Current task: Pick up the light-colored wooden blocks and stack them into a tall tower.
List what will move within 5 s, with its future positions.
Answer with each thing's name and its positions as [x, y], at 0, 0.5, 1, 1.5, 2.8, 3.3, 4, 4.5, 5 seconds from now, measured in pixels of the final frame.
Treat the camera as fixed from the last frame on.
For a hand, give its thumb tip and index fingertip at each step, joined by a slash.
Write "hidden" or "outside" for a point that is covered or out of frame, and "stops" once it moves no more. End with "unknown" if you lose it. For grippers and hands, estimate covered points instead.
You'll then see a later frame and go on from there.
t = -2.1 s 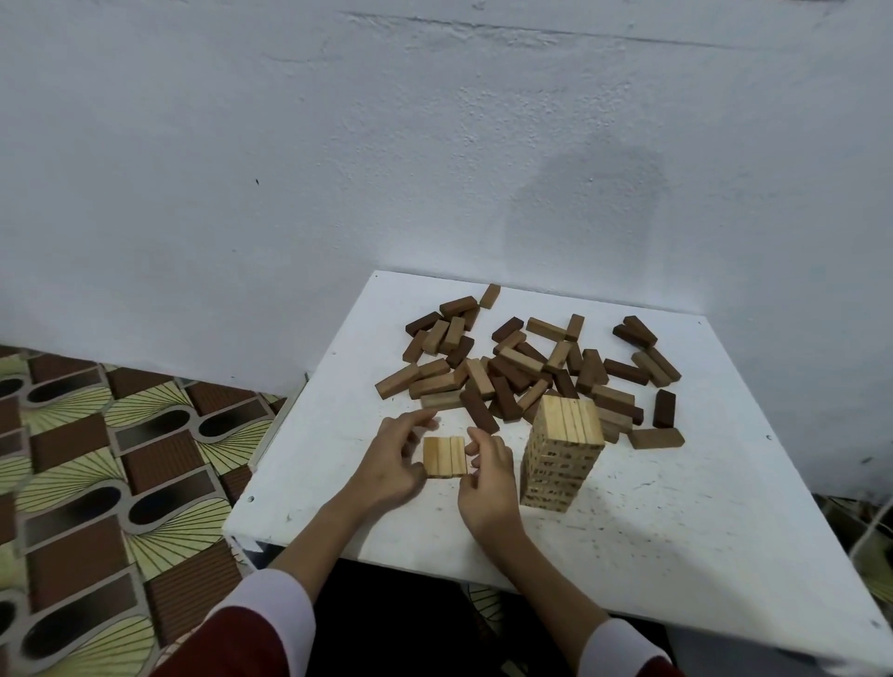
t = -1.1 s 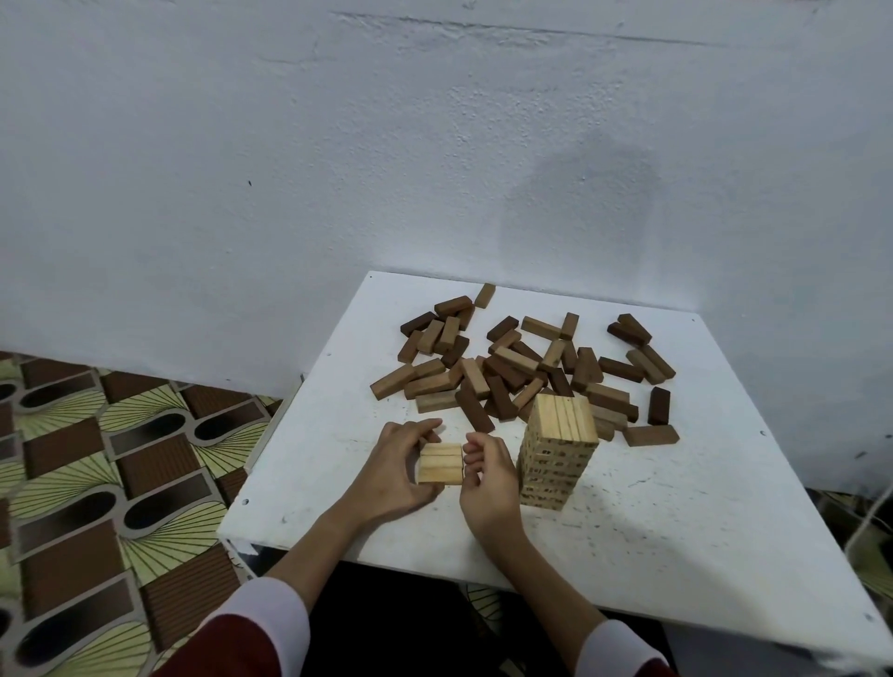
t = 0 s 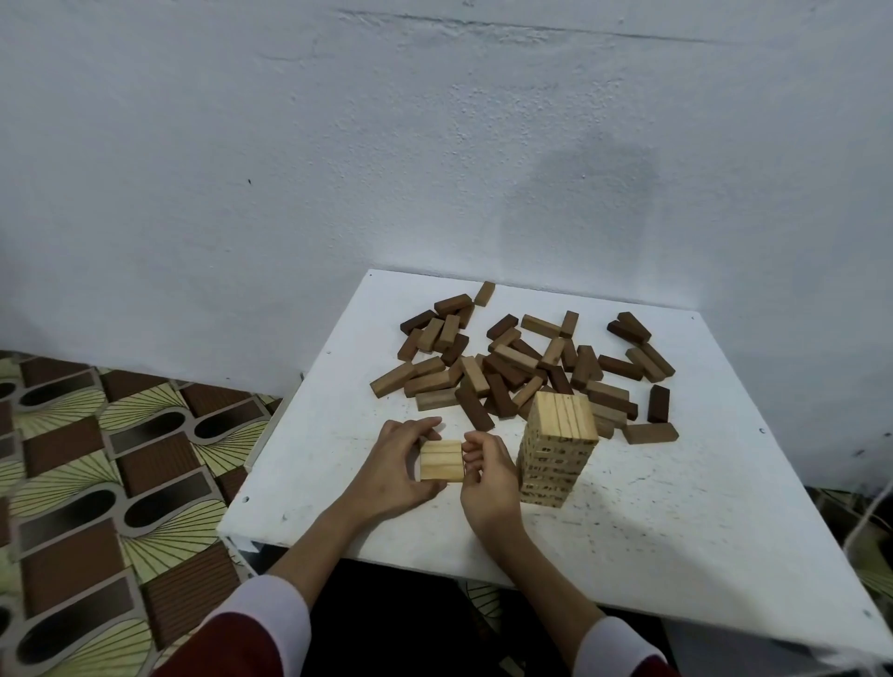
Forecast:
layer of three light wooden blocks: [442, 461] [432, 444] [481, 349] [578, 406] [572, 411] stops
left hand: [443, 480]/[443, 416] [447, 467]/[437, 406] [486, 382]/[476, 292] [580, 430]/[580, 338] [540, 361]/[552, 355] unknown
right hand: [475, 470]/[465, 436] [452, 448]/[447, 416] [495, 372]/[491, 300] [588, 433]/[584, 355] [595, 398]/[595, 353] unknown

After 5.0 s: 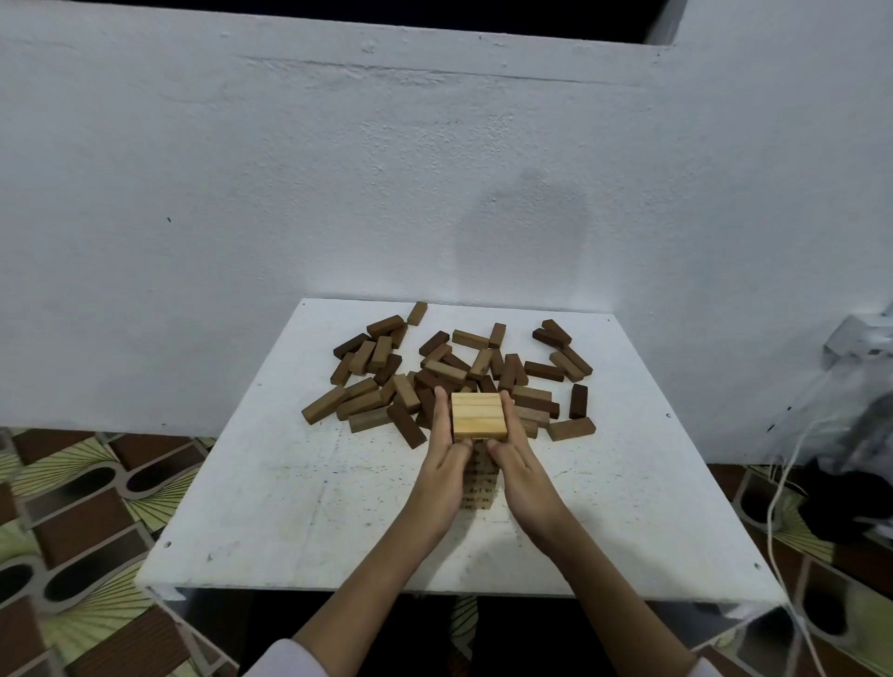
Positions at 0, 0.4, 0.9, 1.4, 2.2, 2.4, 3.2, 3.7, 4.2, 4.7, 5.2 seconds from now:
layer of three light wooden blocks: [479, 415] [479, 414] [478, 415] [478, 415] [477, 413] [477, 413] [478, 415] [552, 417] [651, 402] [659, 361] [650, 344]
tower of light wooden blocks: [479, 463] [479, 463] [479, 464] [475, 458] [476, 458] [476, 458] [477, 459] [546, 458] [637, 439] [647, 395] [638, 376]
left hand: [466, 438]/[451, 385] [466, 444]/[452, 389] [467, 441]/[452, 383] [446, 484]/[434, 412] [467, 514]/[470, 436] [469, 509]/[469, 432] [469, 511]/[464, 432] [541, 510]/[532, 429] [630, 482]/[619, 421] [636, 438]/[617, 382] [628, 421]/[603, 363]
right hand: [491, 435]/[500, 387] [487, 438]/[499, 391] [488, 434]/[500, 383] [501, 482]/[504, 406] [467, 506]/[477, 434] [463, 505]/[474, 436] [469, 504]/[477, 435] [535, 506]/[542, 447] [623, 492]/[619, 442] [640, 445]/[632, 398] [628, 425]/[627, 382]

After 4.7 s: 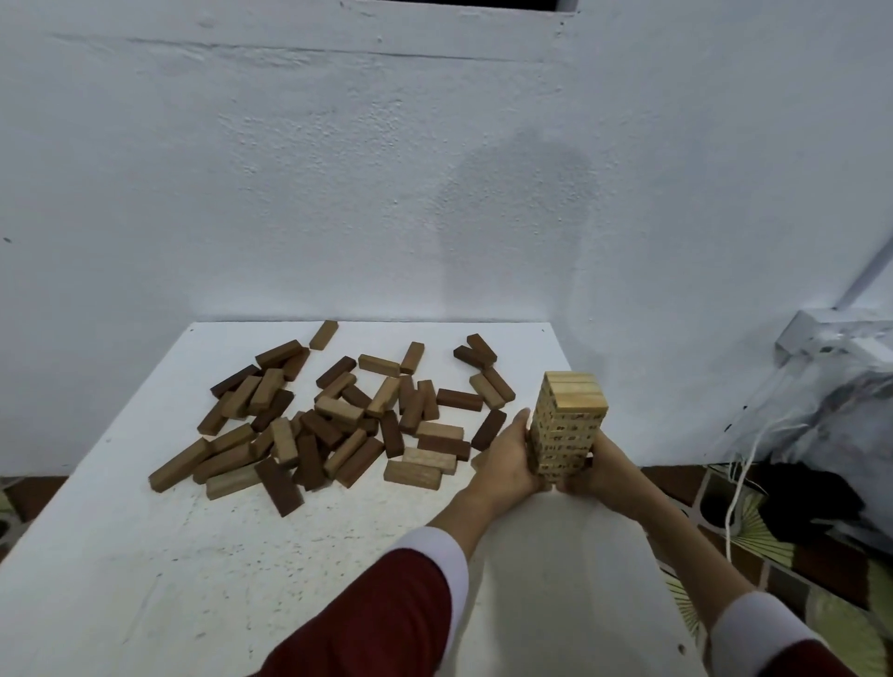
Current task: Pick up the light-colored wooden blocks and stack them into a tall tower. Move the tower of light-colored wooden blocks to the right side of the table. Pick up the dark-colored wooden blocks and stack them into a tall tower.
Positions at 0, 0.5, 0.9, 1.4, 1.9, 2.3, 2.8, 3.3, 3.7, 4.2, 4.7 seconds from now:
layer of three light wooden blocks: [575, 392] [568, 370] stops
tower of light wooden blocks: [565, 431] [558, 406] stops
layer of three dark brown blocks: hidden hidden hidden hidden hidden [299, 469] [283, 510] [290, 524] [302, 527] [300, 540] [317, 562]
left hand: [553, 483]/[535, 414] [548, 459]/[524, 388] [554, 453]/[522, 377] [560, 446]/[527, 374] [519, 447]/[502, 395] [349, 478]/[359, 448] [277, 524]/[286, 482] [269, 546]/[302, 497] [275, 551]/[297, 508] [305, 576]/[309, 521] [312, 598]/[323, 500]
right hand: [562, 487]/[554, 429] [552, 461]/[551, 409] [551, 451]/[558, 390] [548, 448]/[557, 389] [557, 478]/[596, 439] [415, 554]/[414, 528] [302, 533]/[292, 503] [316, 506]/[316, 470] [347, 518]/[345, 494] [315, 579]/[324, 503] [311, 601]/[325, 520]

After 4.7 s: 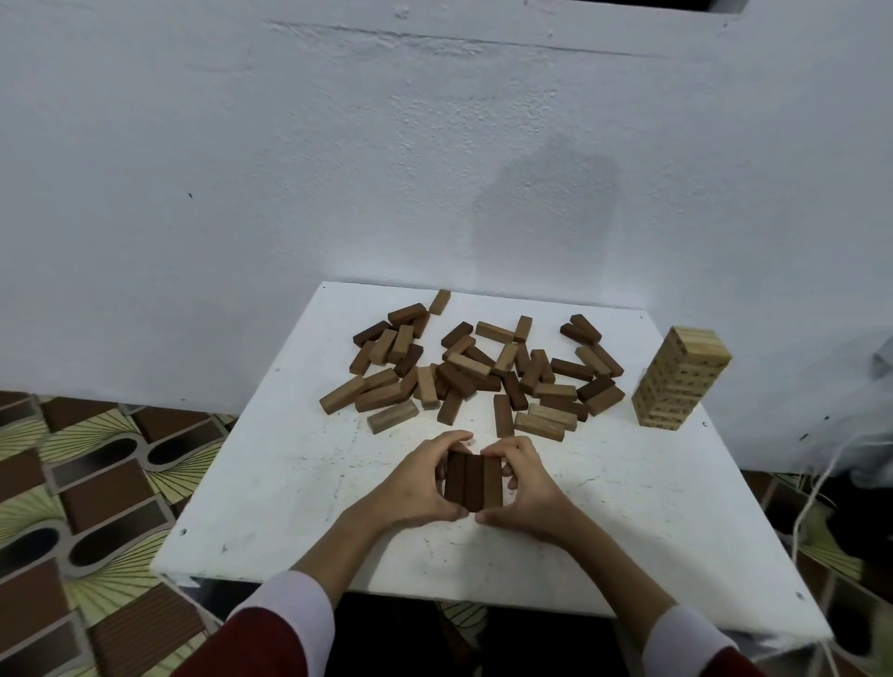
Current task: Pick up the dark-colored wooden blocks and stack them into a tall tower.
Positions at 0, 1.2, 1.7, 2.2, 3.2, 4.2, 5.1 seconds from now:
layer of three brown and tan blocks: [374, 401] [374, 401] [372, 402] [375, 410] [375, 439] [376, 448] [378, 449]
left hand: [468, 510]/[473, 434] [459, 489]/[441, 416] [366, 428]/[370, 398] [372, 427]/[374, 390] [382, 464]/[370, 403] [392, 477]/[365, 405] [391, 476]/[364, 401]
right hand: [468, 512]/[476, 450] [475, 469]/[486, 420] [398, 444]/[372, 419] [404, 461]/[373, 421] [399, 475]/[403, 418] [396, 482]/[408, 433] [399, 478]/[405, 435]

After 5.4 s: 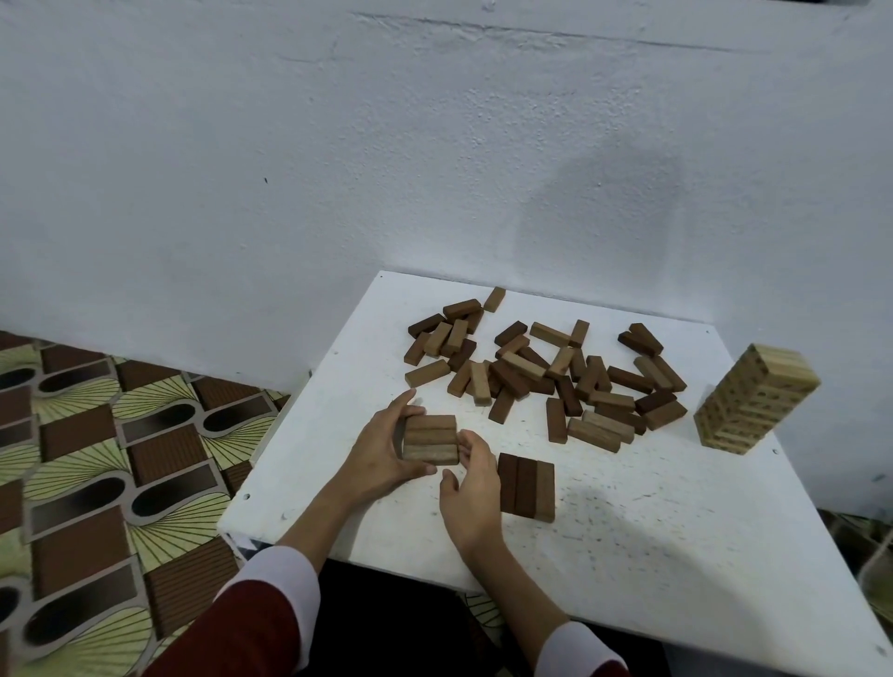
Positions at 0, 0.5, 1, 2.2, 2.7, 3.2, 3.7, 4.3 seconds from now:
layer of three brown and tan blocks: [430, 438] [430, 439] [476, 433] [529, 481] stops
left hand: [443, 466]/[419, 390] [439, 468]/[417, 391] [481, 463]/[464, 377] [525, 521]/[523, 420] [498, 432]/[489, 403] unknown
right hand: [449, 471]/[458, 429] [446, 472]/[456, 429] [483, 463]/[496, 389] [520, 516]/[527, 430] [561, 457]/[566, 430] unknown

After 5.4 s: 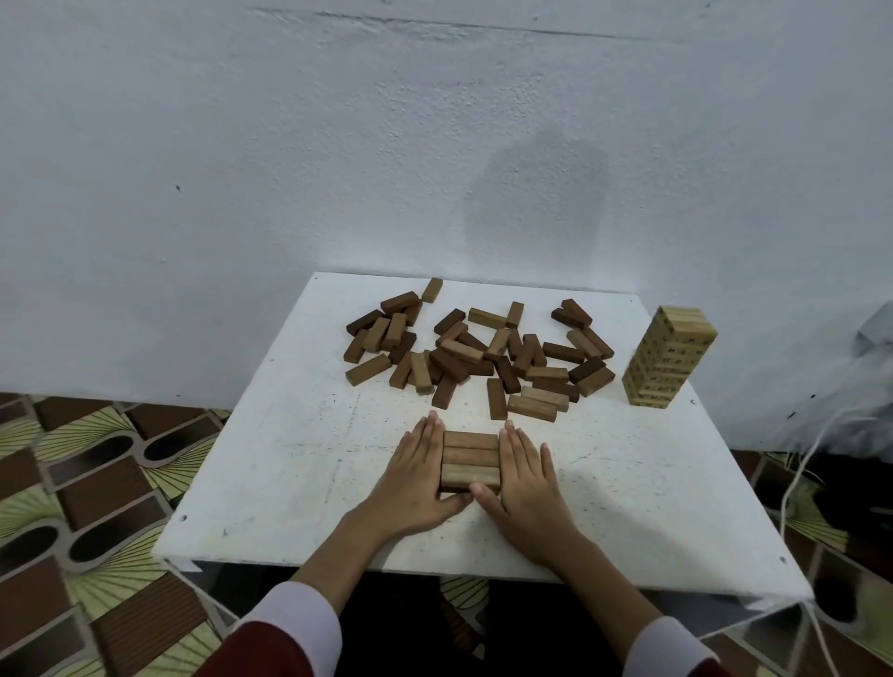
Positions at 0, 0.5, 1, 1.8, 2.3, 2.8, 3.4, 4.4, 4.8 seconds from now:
layer of three medium brown blocks: [398, 370] [398, 370] [398, 370] [383, 377] [364, 414] [368, 429] [365, 428] [356, 453] [355, 460]
left hand: [480, 491]/[440, 410] [469, 496]/[439, 409] [386, 424]/[400, 393] [381, 418]/[385, 389] [362, 432]/[364, 429] [385, 456]/[357, 397] [377, 450]/[354, 381] [357, 493]/[355, 396] [359, 492]/[355, 399]
right hand: [482, 485]/[503, 420] [486, 473]/[501, 424] [505, 418]/[493, 408] [410, 402]/[398, 402] [386, 440]/[370, 439] [394, 452]/[391, 385] [386, 455]/[394, 399] [373, 471]/[382, 414] [367, 484]/[374, 419]

